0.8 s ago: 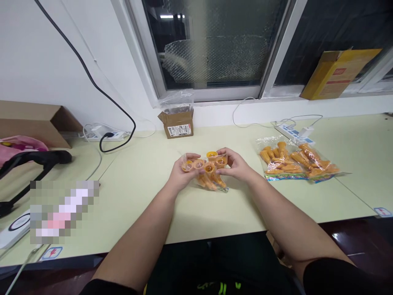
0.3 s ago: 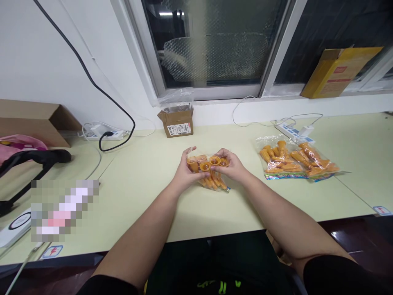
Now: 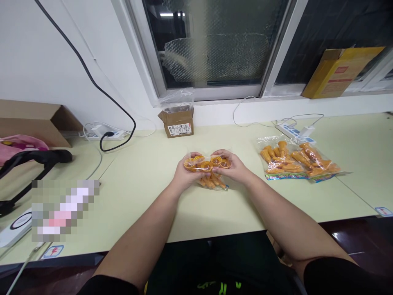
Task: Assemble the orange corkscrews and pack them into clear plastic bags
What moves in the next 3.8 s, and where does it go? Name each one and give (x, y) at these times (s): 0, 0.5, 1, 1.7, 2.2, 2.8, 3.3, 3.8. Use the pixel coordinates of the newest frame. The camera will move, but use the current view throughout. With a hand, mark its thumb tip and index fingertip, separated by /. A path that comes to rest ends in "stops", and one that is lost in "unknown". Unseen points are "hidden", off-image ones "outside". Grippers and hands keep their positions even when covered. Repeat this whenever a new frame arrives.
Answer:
clear plastic bag of orange corkscrews: (208, 170) (208, 170) (209, 169) (208, 170) (210, 170) (207, 170) (220, 173) (229, 196)
left hand: (210, 176)/(200, 158) (208, 177)/(201, 163) (206, 168)/(199, 157) (211, 172)/(202, 156) (200, 159)/(198, 160) (189, 152)/(186, 154) (202, 159)/(205, 157) (225, 183)/(227, 171)
right hand: (212, 172)/(212, 158) (211, 175)/(214, 161) (214, 168)/(216, 148) (211, 170)/(215, 159) (219, 154)/(219, 156) (224, 151)/(220, 155) (237, 140)/(230, 151) (221, 152)/(218, 158)

